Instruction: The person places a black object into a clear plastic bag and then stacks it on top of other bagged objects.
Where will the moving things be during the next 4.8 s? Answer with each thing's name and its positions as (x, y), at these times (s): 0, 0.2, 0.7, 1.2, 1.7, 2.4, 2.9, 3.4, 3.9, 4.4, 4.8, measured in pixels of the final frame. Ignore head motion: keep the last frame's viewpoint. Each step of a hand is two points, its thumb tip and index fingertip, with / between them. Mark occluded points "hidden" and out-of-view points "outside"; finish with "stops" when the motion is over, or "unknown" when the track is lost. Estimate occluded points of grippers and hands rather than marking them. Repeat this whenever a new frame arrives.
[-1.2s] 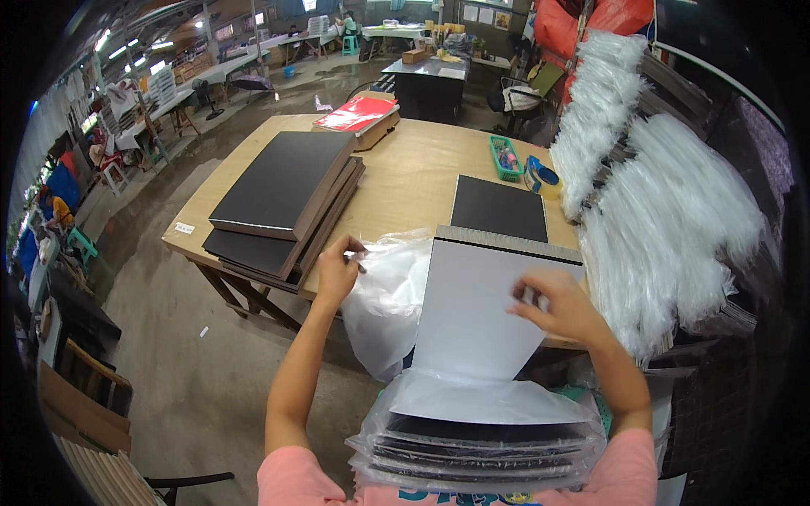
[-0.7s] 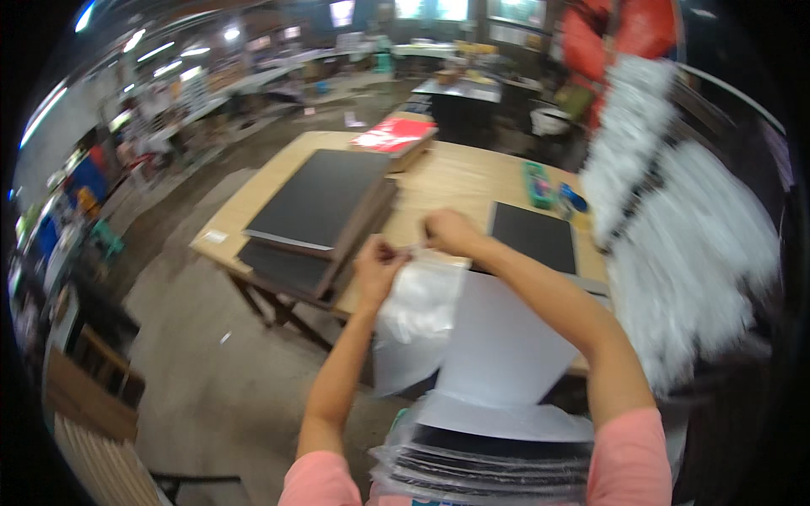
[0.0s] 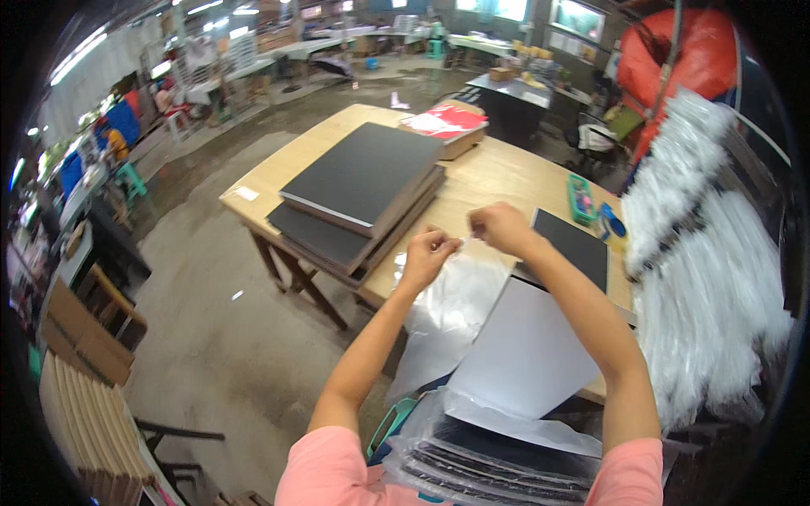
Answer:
clear plastic bag: (445, 316) (449, 330) (532, 391) (565, 370) (547, 384) (490, 417) (519, 418) stops
black sheet with white back: (525, 352) (525, 352) (525, 352) (525, 352) (537, 384) (488, 424) (517, 425) stops
clear plastic bag: hidden hidden hidden hidden hidden (453, 304) (453, 304) (452, 300) (441, 352) (513, 377) (559, 362)
left hand: (458, 243)/(452, 244) (456, 300)/(458, 321) (447, 380)/(488, 365) (496, 319)/(495, 318) (481, 337)/(482, 345) (408, 281)/(405, 276) (440, 264)/(437, 250) (451, 263)/(439, 241) (428, 363)/(444, 374) (416, 298)/(466, 330) (501, 329)/(508, 310)
right hand: (481, 235)/(479, 232) (457, 266)/(450, 260) (584, 382)/(574, 382) (623, 391)/(621, 389) (613, 391)/(607, 389) (532, 424)/(533, 426) (554, 323)/(563, 310) (465, 255)/(469, 248) (445, 337)/(442, 335) (596, 405)/(569, 413) (622, 379)/(620, 376)

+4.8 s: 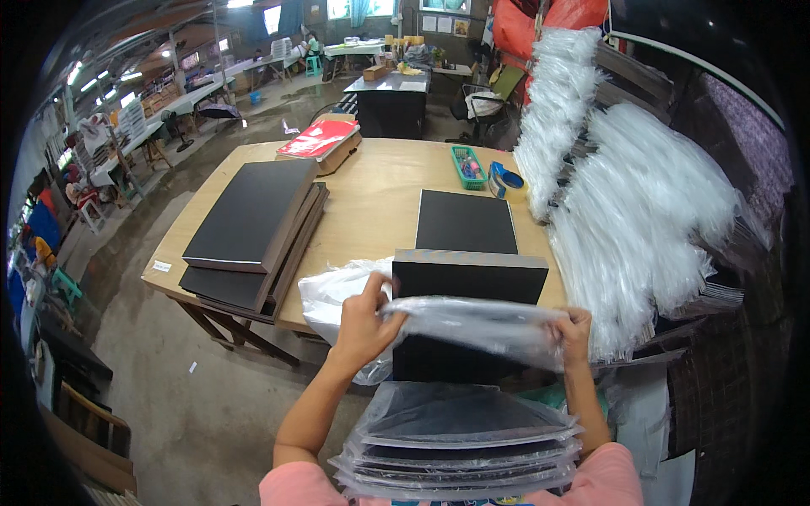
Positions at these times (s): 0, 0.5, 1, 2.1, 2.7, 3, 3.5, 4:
clear plastic bag: (475, 329) (460, 345) (472, 377) (462, 401) stops
black sheet with white back: (462, 323) (454, 360) (469, 383) (462, 405) stops
clear plastic bag: hidden hidden (357, 305) (362, 312) (347, 382) (454, 400) (461, 318) (479, 343)
black sheet with white back: hidden (464, 304) (464, 304) (464, 304) (464, 304) (464, 304) (464, 304) (470, 354)
left hand: (402, 317)/(401, 298) (380, 320)/(381, 332) (380, 370)/(384, 374) (347, 243)/(344, 245) (294, 379)/(324, 382) (333, 389)/(361, 391) (387, 304)/(387, 260) (399, 321)/(406, 324)
right hand: (556, 322)/(553, 320) (548, 329)/(540, 330) (516, 387)/(514, 388) (370, 263)/(362, 243) (385, 370)/(385, 383) (538, 355)/(526, 372) (547, 309)/(543, 293) (562, 332)/(551, 332)

